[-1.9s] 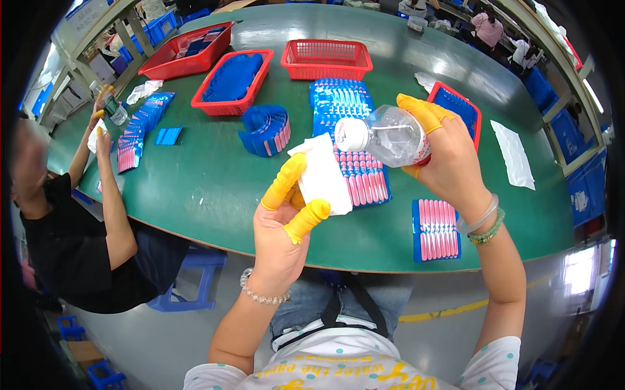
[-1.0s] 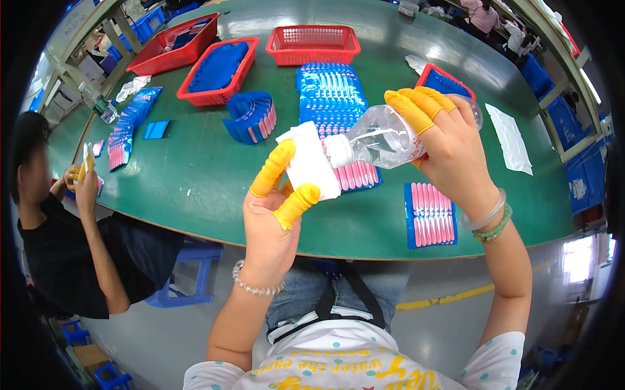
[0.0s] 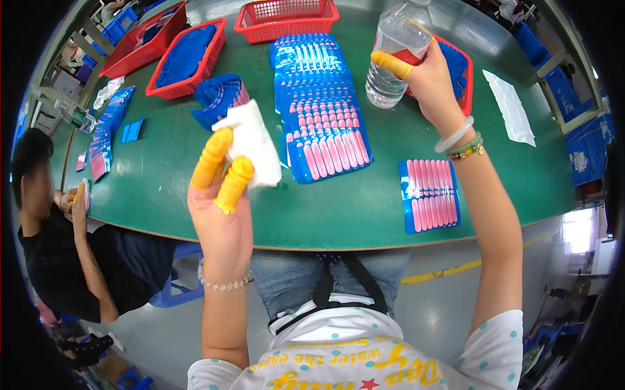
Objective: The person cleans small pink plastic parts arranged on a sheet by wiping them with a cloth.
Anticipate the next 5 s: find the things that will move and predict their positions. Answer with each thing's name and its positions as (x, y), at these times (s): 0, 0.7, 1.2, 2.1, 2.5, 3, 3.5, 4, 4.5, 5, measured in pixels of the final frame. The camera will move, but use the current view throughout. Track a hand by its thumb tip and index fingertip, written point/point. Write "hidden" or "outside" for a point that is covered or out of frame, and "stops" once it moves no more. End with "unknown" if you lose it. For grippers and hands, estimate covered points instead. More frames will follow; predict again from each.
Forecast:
folded white cloth: (251, 143) (290, 174) (311, 219) (333, 251) (338, 244) (351, 196) (342, 217) (318, 243) (236, 184) (224, 191)
blue sheet of pink parts: (332, 156) (337, 198) (345, 214) (335, 219) (332, 223) (338, 218) (345, 212) (332, 227) (337, 231) (343, 247)
left hand: (238, 166)/(219, 129) (268, 206)/(283, 187) (309, 259)/(326, 244) (326, 286)/(347, 271) (333, 276)/(349, 264) (344, 243)/(361, 228) (337, 254)/(353, 240) (299, 270)/(315, 261) (228, 213)/(236, 198) (221, 215)/(222, 201)
right hand: (377, 59)/(397, 29) (353, 261)/(357, 209) (346, 283)/(351, 238) (362, 270)/(374, 221) (362, 272)/(371, 227) (374, 261)/(381, 231) (377, 260)/(382, 230) (379, 264)/(382, 228) (383, 262)/(384, 221) (383, 273)/(366, 253)

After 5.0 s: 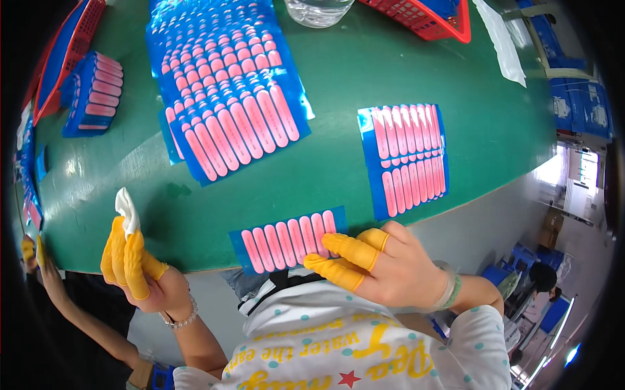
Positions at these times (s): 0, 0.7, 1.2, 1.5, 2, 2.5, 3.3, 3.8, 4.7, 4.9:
folded white cloth: (127, 211) (142, 204) (219, 187) (233, 195) (247, 206) (243, 242) (239, 179) (249, 172) (268, 235) (225, 234)
blue sheet of pink parts: (290, 242) (406, 133) stops
blue sheet of pink parts: (240, 134) (240, 134) (273, 181) (286, 196) (281, 185) (250, 204) (282, 184) (291, 189) (251, 203) (249, 201)
left hand: (135, 239)/(127, 228) (150, 239)/(151, 226) (246, 241)/(255, 220) (252, 240)/(263, 215) (264, 249)/(269, 222) (255, 277)/(269, 258) (262, 235)/(271, 213) (266, 234)/(280, 211) (277, 282)/(295, 270) (228, 274)/(239, 265)
right hand: (348, 268)/(321, 254) (394, 182)/(389, 136) (301, 266)/(283, 214) (306, 261)/(290, 217) (313, 248)/(300, 204) (297, 258)/(279, 218) (307, 254)/(294, 210) (311, 253)/(311, 207) (314, 258)/(320, 206) (316, 258)/(320, 206)

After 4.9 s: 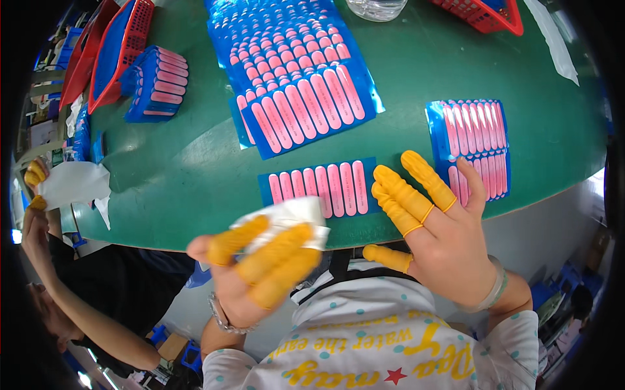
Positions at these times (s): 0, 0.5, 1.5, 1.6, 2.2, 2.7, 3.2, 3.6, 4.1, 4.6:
folded white cloth: (291, 220) (191, 188) (208, 191) (218, 197) (312, 224) (316, 235) (341, 235) (343, 172) (356, 177) (350, 244)
blue sheet of pink parts: (318, 189) (333, 197) (471, 125) stops
blue sheet of pink parts: (306, 107) (306, 107) (306, 113) (316, 146) (336, 206) (335, 207) (338, 205) (320, 197) (299, 187) (337, 196)
left hand: (289, 260)/(301, 251) (196, 214)/(199, 209) (210, 224)/(219, 214) (226, 229)/(233, 218) (317, 260)/(335, 247) (322, 276)/(339, 265) (341, 279)/(367, 262) (350, 238)/(370, 214) (355, 233)/(380, 212) (337, 289)/(359, 276)
right hand: (377, 251)/(387, 198) (388, 242)/(382, 206) (359, 222)/(362, 132) (358, 239)/(359, 160) (366, 277)/(373, 228) (382, 263)/(391, 203) (386, 259)/(393, 206) (389, 258)/(398, 209) (394, 256)/(404, 213) (398, 252)/(401, 209)

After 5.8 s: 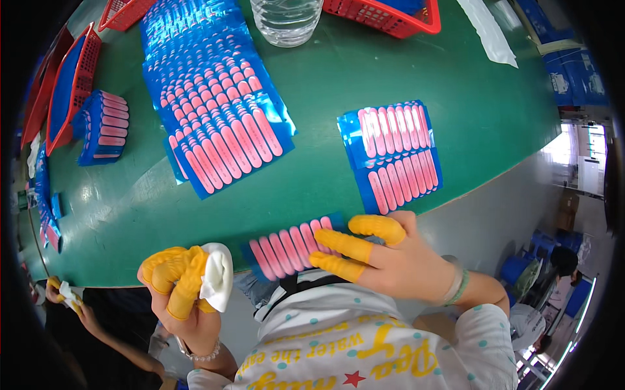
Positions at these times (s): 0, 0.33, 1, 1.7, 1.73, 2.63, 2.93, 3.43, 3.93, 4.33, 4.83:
folded white cloth: (216, 277) (235, 257) (210, 222) (242, 250) (243, 251) (250, 227) (259, 233) (263, 240) (273, 245) (263, 208) (202, 238)
blue sheet of pink parts: (293, 248) (397, 127) (391, 129) stops
blue sheet of pink parts: (232, 151) (232, 151) (249, 195) (247, 213) (248, 214) (246, 207) (253, 212) (254, 210) (254, 216) (241, 217) (255, 216)
left hand: (221, 275)/(208, 262) (221, 263)/(214, 249) (197, 248)/(197, 226) (245, 272)/(254, 251) (247, 274)/(256, 253) (258, 258)/(269, 233) (261, 263)/(272, 240) (266, 270)/(281, 243) (272, 278)/(288, 254) (276, 246)/(280, 218) (203, 263)/(207, 246)
right hand: (351, 263)/(324, 250) (442, 157)/(419, 134) (297, 278)/(280, 200) (297, 279)/(282, 220) (298, 276)/(284, 218) (304, 258)/(292, 211) (315, 257)/(308, 217) (319, 250)/(317, 212) (317, 253)/(317, 216) (318, 264)/(319, 219) (327, 267)/(315, 216)

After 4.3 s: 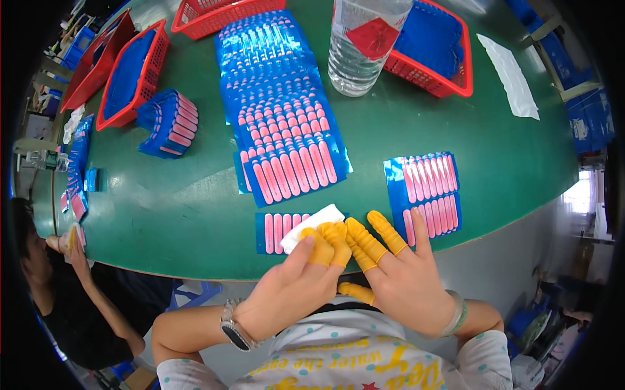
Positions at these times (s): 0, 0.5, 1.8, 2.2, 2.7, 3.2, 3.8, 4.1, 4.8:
folded white cloth: (312, 228) (251, 244) (205, 221) (219, 215) (303, 223) (297, 248) (300, 261) (307, 241) (315, 260)
blue sheet of pink parts: (293, 232) (304, 235) (427, 177) (422, 172) stops
blue sheet of pink parts: (294, 172) (294, 172) (294, 172) (294, 172) (332, 230) (310, 232) (310, 234) (309, 230) (309, 236)
left hand: (318, 263)/(326, 239) (246, 267)/(256, 251) (196, 243)/(195, 226) (209, 241)/(209, 222) (290, 263)/(307, 245) (298, 280)/(312, 254) (300, 291)/(314, 272) (307, 273)/(322, 248) (319, 291)/(330, 265)
right hand: (351, 283)/(359, 245) (357, 287)/(356, 242) (466, 212)/(451, 187) (392, 220)/(390, 176) (341, 297)/(343, 248) (337, 293)/(339, 250) (342, 284)/(348, 240) (344, 281)/(350, 242) (350, 287)/(357, 239)

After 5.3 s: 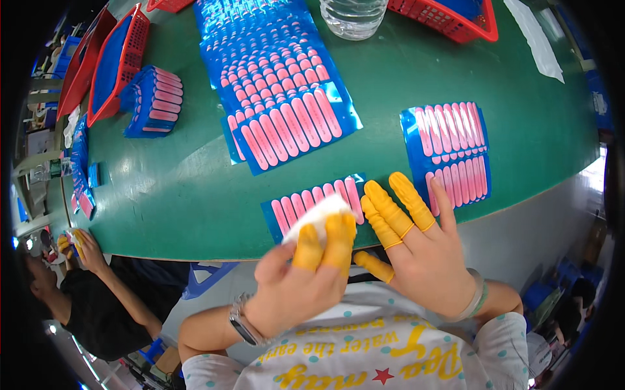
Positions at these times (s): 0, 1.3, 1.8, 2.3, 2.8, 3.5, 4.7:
folded white cloth: (320, 218) (334, 237) (266, 228) (244, 210) (249, 205) (302, 173) (295, 169)
blue sheet of pink parts: (314, 203) (316, 201) (317, 204) (347, 228) (447, 127) stops
blue sheet of pink parts: (290, 129) (290, 129) (290, 129) (290, 129) (290, 129) (331, 201) (336, 200)
left hand: (325, 252)/(336, 224) (313, 265)/(349, 242) (280, 250)/(283, 242) (242, 235)/(243, 220) (258, 231)/(257, 215) (294, 226)/(306, 199) (298, 231)/(309, 194)
right hand: (369, 256)/(373, 206) (386, 250)/(377, 207) (372, 252)/(373, 207) (412, 253)/(393, 239) (506, 164)/(489, 139) (346, 272)/(351, 218) (356, 262)/(351, 219)

